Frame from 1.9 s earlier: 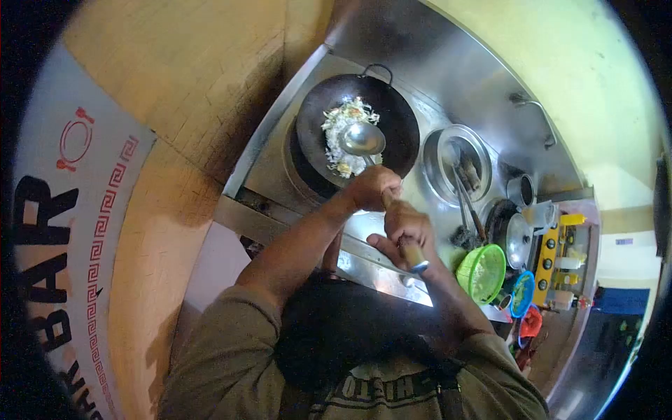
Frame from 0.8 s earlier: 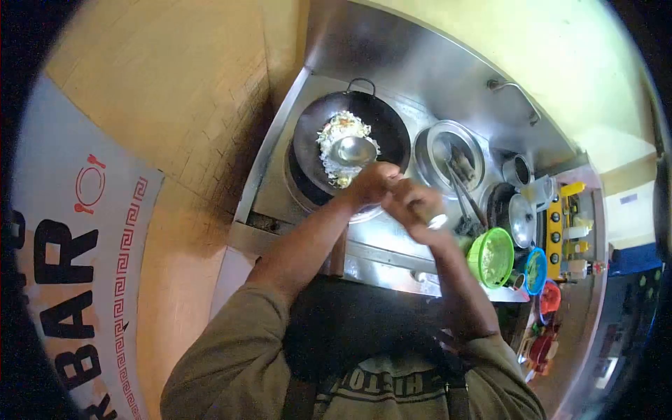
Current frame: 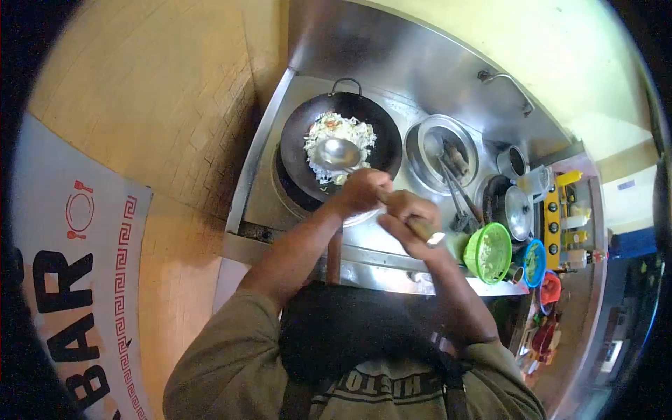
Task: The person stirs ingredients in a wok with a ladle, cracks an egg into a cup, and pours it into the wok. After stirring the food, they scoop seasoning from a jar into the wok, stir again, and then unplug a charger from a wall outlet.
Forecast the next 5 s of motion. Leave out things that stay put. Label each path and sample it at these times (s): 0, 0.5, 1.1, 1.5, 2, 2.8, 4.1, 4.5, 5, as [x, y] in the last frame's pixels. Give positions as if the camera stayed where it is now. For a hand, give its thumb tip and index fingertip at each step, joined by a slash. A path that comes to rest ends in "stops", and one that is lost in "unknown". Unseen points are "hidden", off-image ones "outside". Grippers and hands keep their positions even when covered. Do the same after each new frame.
long-handled metal ladle: [361, 176] [363, 171] [365, 163] [372, 195] [367, 154] [354, 184] [370, 160] [373, 169] [364, 193]
left hand: [391, 195]/[380, 190] [388, 180]/[374, 185] [398, 175]/[380, 174] [405, 204]/[392, 204] [399, 162]/[382, 165] [388, 197]/[378, 195] [399, 172]/[383, 171] [413, 185]/[398, 181] [399, 204]/[388, 200]
right hand: [382, 218]/[403, 224] [377, 212]/[399, 216] [389, 179]/[403, 188] [395, 231]/[418, 240] [383, 188]/[398, 192] [380, 221]/[399, 227] [386, 185]/[399, 192] [403, 194]/[415, 201] [384, 221]/[403, 228]

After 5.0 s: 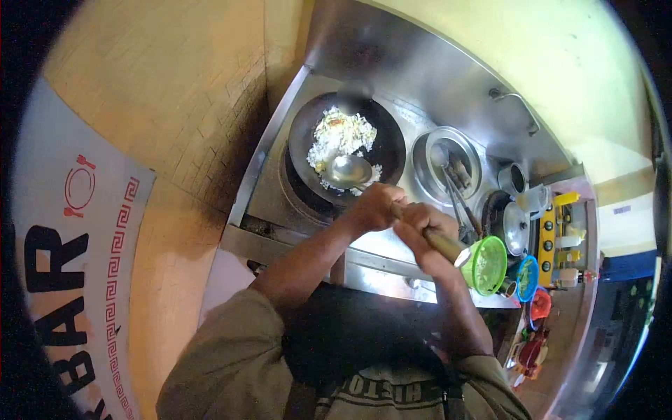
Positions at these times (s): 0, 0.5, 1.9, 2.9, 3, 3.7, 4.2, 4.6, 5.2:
long-handled metal ladle: [376, 196] [380, 175] [380, 188] [393, 206] [386, 179] [435, 214] [392, 183] [375, 194] [361, 172]
left hand: [407, 210]/[397, 205] [414, 196]/[404, 182] [403, 220]/[401, 214] [296, 268]/[299, 268] [301, 270]/[306, 272] [360, 267]/[358, 274] [339, 261]/[338, 265] [329, 256]/[329, 261] [329, 255]/[329, 259]
right hand: [397, 226]/[414, 233] [413, 201]/[422, 205] [419, 242]/[404, 231] [431, 264]/[426, 236] [414, 242]/[412, 213] [490, 261]/[475, 239] [418, 233]/[416, 217] [404, 235]/[403, 220] [386, 230]/[384, 204]

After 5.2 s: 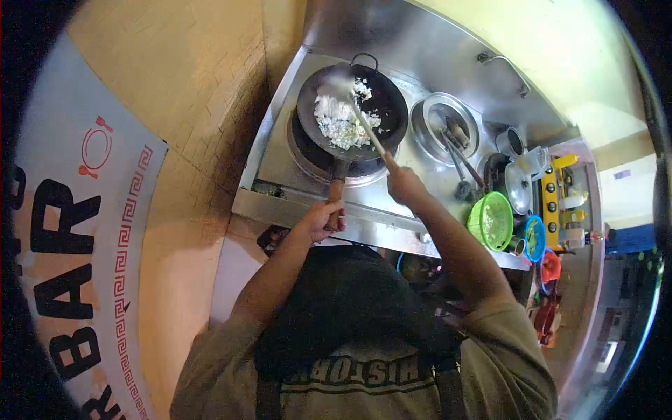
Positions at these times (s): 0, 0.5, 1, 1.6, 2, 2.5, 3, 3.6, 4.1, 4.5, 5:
long-handled metal ladle: [366, 127] [382, 162] [385, 174] [389, 142] [378, 150] [375, 179] stops
brown egg: hidden hidden hidden hidden hidden hidden hidden hidden [542, 267] [557, 268] [519, 266]
left hand: [342, 204]/[342, 209] [356, 206]/[352, 214] [362, 209]/[359, 215] [358, 207]/[359, 213] [321, 237]/[329, 243] [341, 253]/[336, 254] [505, 272]/[504, 267] [521, 255]/[527, 238] [513, 242]/[513, 236] stops
right hand: [394, 176]/[391, 152] [418, 212]/[410, 187] [423, 230]/[414, 197] [417, 199]/[413, 170] [400, 212]/[398, 182] [453, 256]/[460, 236] [557, 282]/[557, 281] [548, 266]/[549, 267] [541, 266]/[539, 267] [563, 269]/[557, 265] [518, 266]/[518, 261]

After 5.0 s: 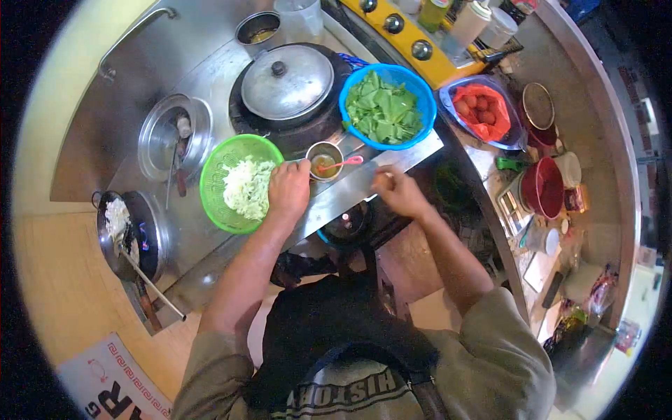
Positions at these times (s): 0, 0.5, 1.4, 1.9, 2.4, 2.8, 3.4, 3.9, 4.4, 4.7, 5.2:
brown egg: [382, 182] [354, 161] [307, 151] [305, 152] [304, 152] [306, 146] [225, 328] hidden hidden hidden hidden
small metal cup: [323, 162] [309, 160] [311, 165] [311, 165] [311, 165] [311, 165] [311, 165] [311, 165] [311, 165] [308, 158] [330, 168]
left hand: [303, 174]/[302, 171] [291, 176]/[290, 175] [304, 160]/[305, 142] [306, 163]/[302, 146] [299, 160]/[299, 146] [297, 152]/[303, 144] [230, 328]/[224, 318] [235, 338]/[226, 332] [272, 273]/[270, 253] [311, 174]/[297, 169] [325, 179]/[315, 185]
right hand: [376, 188]/[379, 173] [348, 165]/[351, 153] [307, 164]/[306, 142] [311, 162]/[305, 143] [313, 157]/[303, 135] [320, 151]/[309, 135] [229, 337]/[214, 325] [206, 343]/[200, 333] [270, 127]/[264, 103] [324, 158]/[323, 154] [349, 170]/[355, 168]

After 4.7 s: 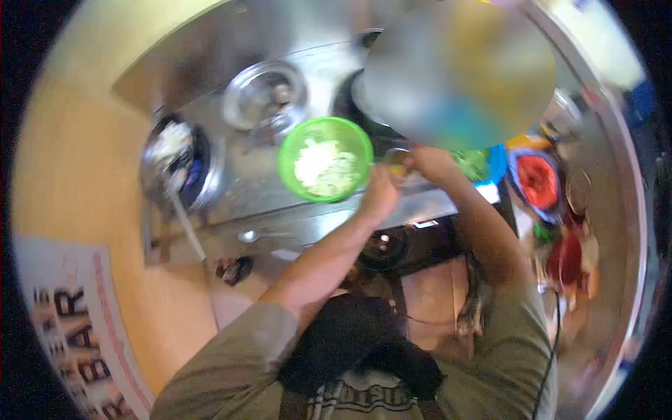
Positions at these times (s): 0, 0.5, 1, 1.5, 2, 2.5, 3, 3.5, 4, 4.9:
small metal cup: [397, 165] [416, 179] [222, 177] [160, 158] [159, 152] [159, 147] [157, 148] [163, 147] [160, 146] [152, 141]
pink plastic spoon: [416, 157] [430, 177] [267, 173] [173, 148] [176, 158] [182, 151] [190, 151] [197, 151] [190, 142] [183, 131]
left hand: [398, 177]/[385, 170] [414, 184]/[397, 188] [212, 191]/[211, 200] [155, 169]/[157, 178] [157, 161]/[156, 169] [155, 156]/[153, 164] [153, 158]/[151, 164] [158, 157]/[155, 163] [157, 158]/[152, 162] [147, 148]/[150, 149]
right hand: [415, 169]/[414, 165] [437, 183]/[440, 184] [238, 189]/[242, 185] [160, 163]/[165, 160] [165, 157]/[171, 157] [168, 157]/[172, 154] [171, 154]/[174, 153] [177, 162]/[180, 157] [159, 147]/[163, 144] [144, 143]/[147, 139]

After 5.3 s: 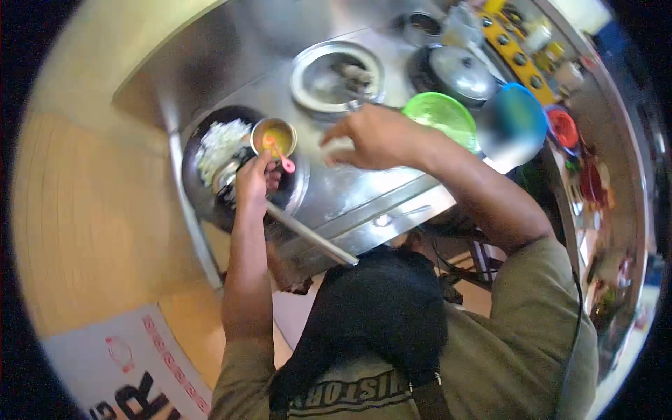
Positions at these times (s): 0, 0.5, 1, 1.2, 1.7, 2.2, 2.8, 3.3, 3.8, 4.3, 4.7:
long-handled metal ladle: [292, 223] [292, 223] [292, 223] [292, 223] [263, 208] [291, 168] [295, 163] [282, 174] [294, 185] [291, 176] [284, 178]
black wok with wooden handle: [231, 163] [231, 163] [231, 163] [231, 163] [231, 163] [231, 163] [231, 163] [231, 163] [231, 179] [230, 174] [225, 185]
small metal cup: [273, 139] [503, 129] [501, 140] stops
left hand: [267, 152]/[276, 158] [504, 134]/[498, 145] [510, 149]/[491, 145] [531, 182]/[520, 181] outside/[575, 410] [314, 390]/[330, 385] [335, 308]/[333, 306] [283, 281]/[288, 275] [289, 256]/[294, 261] [279, 256]/[280, 258] [276, 266]/[279, 270]
right hand: [336, 160]/[333, 145] [530, 217]/[522, 214] [553, 201]/[543, 193] [567, 168]/[558, 163] [325, 270]/[308, 232] [353, 214]/[330, 193] [354, 199]/[330, 176] [331, 209]/[305, 187] [345, 233]/[322, 205] [340, 223]/[321, 198] [332, 227]/[307, 203]

